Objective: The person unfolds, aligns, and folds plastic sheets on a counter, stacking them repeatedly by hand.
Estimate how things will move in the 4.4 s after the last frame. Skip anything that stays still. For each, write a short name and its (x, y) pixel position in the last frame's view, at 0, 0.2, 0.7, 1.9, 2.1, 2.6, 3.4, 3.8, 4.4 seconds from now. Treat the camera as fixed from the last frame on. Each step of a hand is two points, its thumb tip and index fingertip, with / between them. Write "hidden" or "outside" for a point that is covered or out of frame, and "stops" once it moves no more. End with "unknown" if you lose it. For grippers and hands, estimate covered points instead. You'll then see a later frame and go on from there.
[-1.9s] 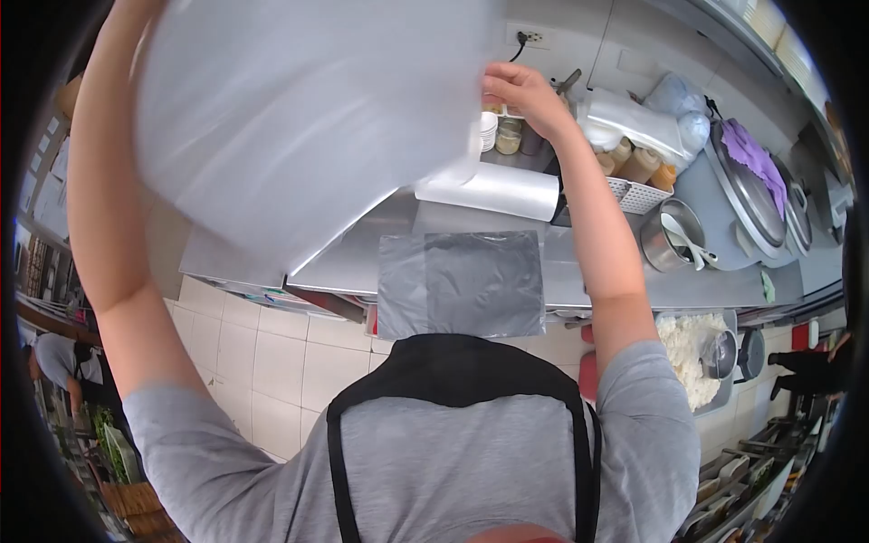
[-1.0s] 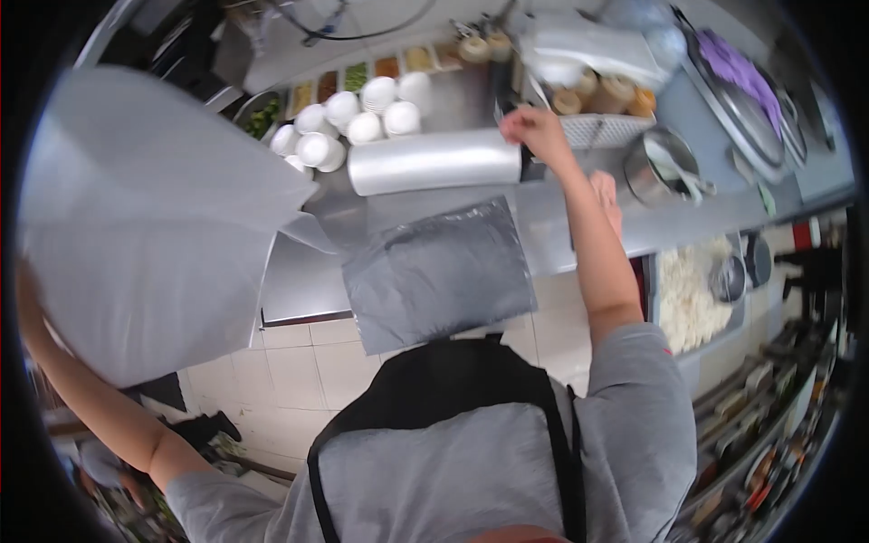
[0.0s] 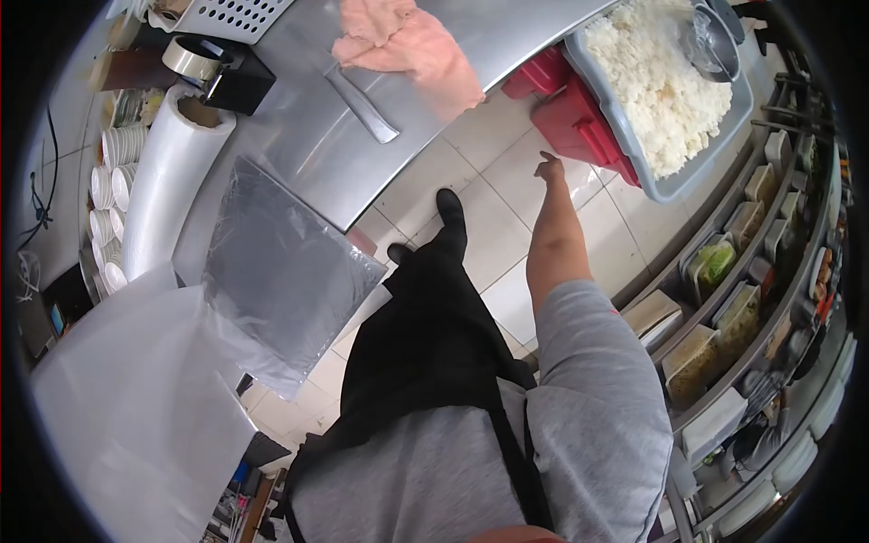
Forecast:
large translucent plastic sheet: (143, 400) (136, 388) (126, 386) hidden hidden (128, 502) (145, 431) (143, 439) (91, 444)
right hand: (534, 165)/(543, 152) (537, 157)/(546, 152) (526, 195)/(524, 190) unknown

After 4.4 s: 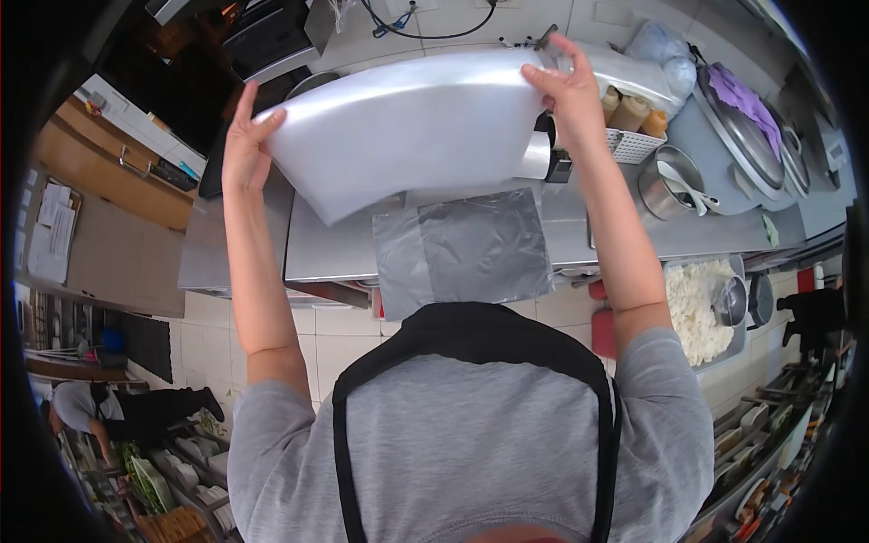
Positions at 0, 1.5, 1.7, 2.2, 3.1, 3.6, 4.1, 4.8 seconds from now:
large translucent plastic sheet: (407, 125) (435, 125) (438, 112) (446, 108) (424, 134) (435, 138) (416, 72) (430, 180)
left hand: (287, 107)/(270, 79) (347, 71)/(342, 35) (370, 53)/(379, 29) (366, 13)/(367, 7) (321, 140)/(360, 120) (372, 125)/(378, 117) (330, 114)/(337, 103) (310, 121)/(310, 125)
right hand: (526, 66)/(543, 39) (548, 64)/(545, 51) (555, 63)/(553, 52) (558, 65)/(561, 57) (465, 72)/(464, 71) (496, 131)/(493, 113) (514, 103)/(509, 92) (603, 80)/(553, 49)

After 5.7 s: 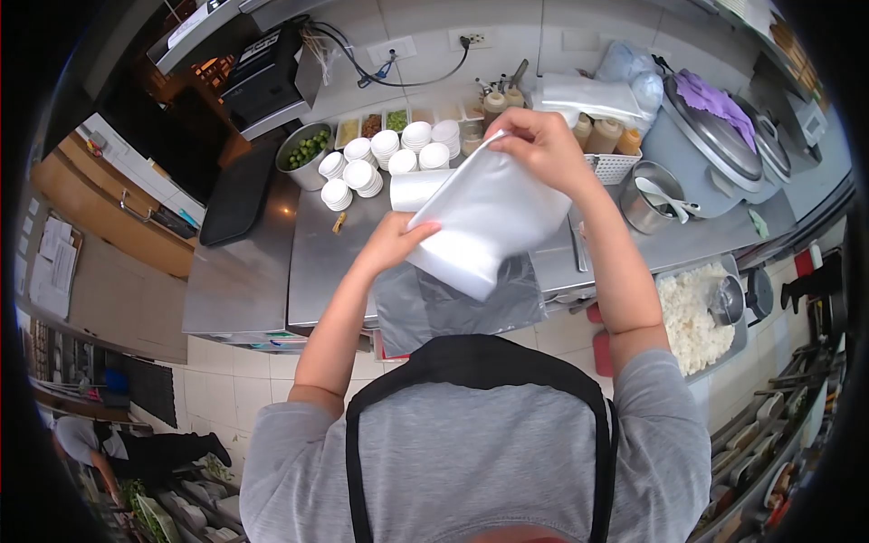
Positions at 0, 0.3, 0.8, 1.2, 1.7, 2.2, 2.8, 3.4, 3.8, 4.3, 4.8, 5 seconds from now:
large translucent plastic sheet: (489, 214) (459, 224) (511, 136) (584, 100) (576, 96) (576, 96) hidden hidden hidden hidden hidden hidden
flat gray stack of folded plastic: (459, 305) (459, 305) (459, 305) (459, 305) (457, 287) (455, 291) (461, 264) (458, 261) (457, 261) (452, 267) (483, 263) (482, 266)
left hand: (438, 223)/(434, 226) (415, 232)/(415, 237) (393, 251)/(395, 250) (384, 271)/(385, 270) (377, 293)/(373, 294) (382, 317)/(370, 317) (379, 284)/(380, 276) (374, 280)/(377, 271) (376, 282)/(375, 273) (376, 283)/(375, 280) (398, 279)/(397, 273) (401, 280)/(398, 275)
right hand: (495, 144)/(490, 138) (499, 172)/(498, 126) (561, 95)/(552, 84) (626, 91)/(621, 84) (587, 119)/(587, 106) (537, 293)/(541, 288) (550, 283)/(550, 273) (509, 296)/(524, 297) (494, 297)/(490, 296) (504, 323)/(504, 324) (500, 331)/(500, 332) (501, 331)/(501, 332)

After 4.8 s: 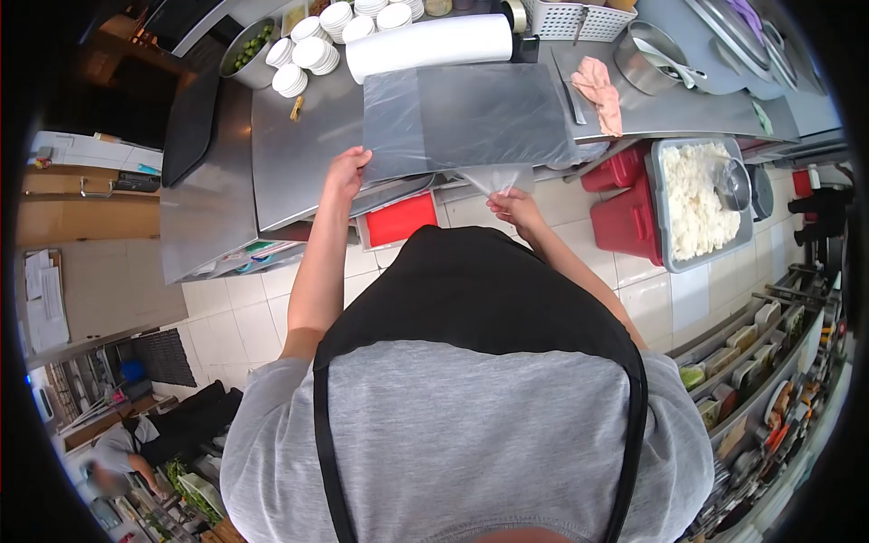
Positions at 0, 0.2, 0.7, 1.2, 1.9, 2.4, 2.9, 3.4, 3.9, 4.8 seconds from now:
left hand: (367, 147)/(365, 142) (370, 148)/(367, 144) (362, 141)/(367, 141) (358, 135)/(361, 132) (361, 135)/(361, 131) (370, 150)/(367, 145) (360, 177)/(358, 176) (366, 178)/(363, 180) (388, 195)/(384, 187) (369, 189)/(374, 191)
right hand: (493, 191)/(493, 192) (494, 191)/(494, 193) (496, 193)/(503, 200) (460, 154)/(459, 137) (457, 171)/(450, 154) (410, 222)/(403, 220) (556, 150)/(565, 140) (539, 153)/(546, 137) (508, 174)/(515, 168) (529, 171)/(529, 174)

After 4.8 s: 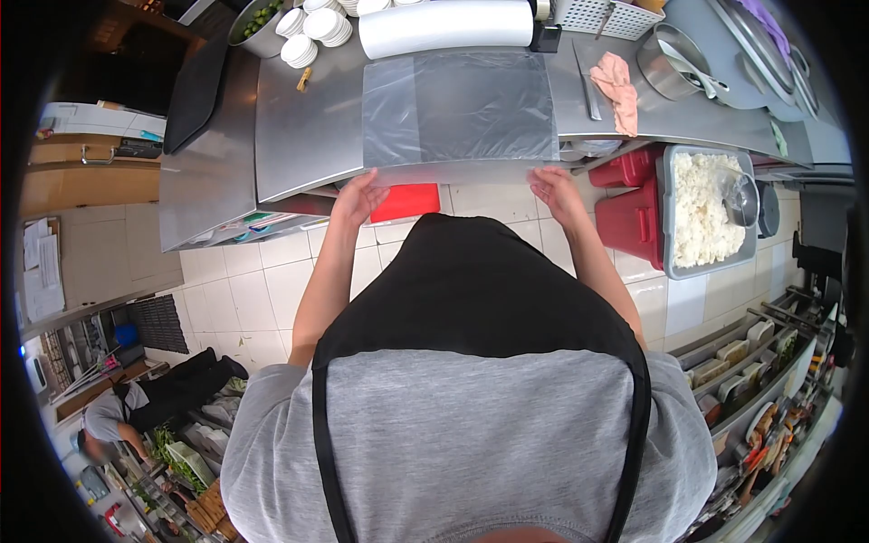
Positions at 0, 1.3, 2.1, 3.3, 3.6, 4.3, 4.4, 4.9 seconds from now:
flat gray stack of folded plastic: (459, 107) (459, 117) (458, 117) (461, 123) (469, 180) (467, 132) (469, 141) (469, 142)
left hand: (373, 167)/(377, 169) (370, 170)/(365, 168) (424, 178)/(433, 164) (392, 160)/(411, 146) (399, 225)/(418, 211) (416, 91)/(417, 86) (419, 93)/(421, 86) (449, 199)/(461, 176)
right hand: (538, 162)/(538, 165) (547, 157)/(554, 153) (499, 168)/(488, 159) (537, 142)/(531, 137) (540, 206)/(535, 202) (499, 79)/(502, 76) (496, 84)/(495, 79) (507, 187)/(487, 159)

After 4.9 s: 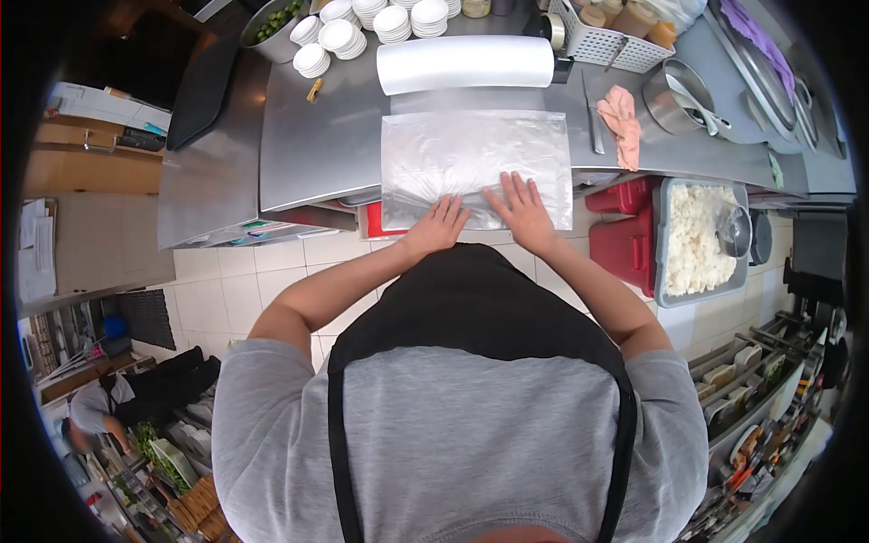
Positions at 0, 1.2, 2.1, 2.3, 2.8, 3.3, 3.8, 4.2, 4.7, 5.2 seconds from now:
flat gray stack of folded plastic: (475, 170) (470, 149) (475, 212) (469, 197) (461, 145) (468, 174) (464, 136) (463, 138) (482, 157) (473, 147)
white roll of plastic film: (464, 62) (468, 51) (456, 46) (450, 51) (444, 43) (446, 39) (449, 46) (449, 40) (458, 42) (461, 48)
left hand: (452, 224)/(466, 203) (458, 67)/(472, 30) (444, 75)/(436, 22) (427, 70)/(416, 29) (432, 62)/(434, 36) (427, 54)/(442, 14) (413, 62)/(425, 26) (417, 53)/(428, 27) (428, 58)/(441, 16) (425, 66)/(434, 29)
right hand: (510, 217)/(492, 189) (505, 109)/(501, 91) (525, 250)/(491, 228) (524, 195)/(500, 182) (465, 151)/(461, 116) (498, 218)/(477, 195) (505, 110)/(484, 90) (461, 132)/(451, 101) (495, 199)/(471, 176) (487, 129)/(470, 106)

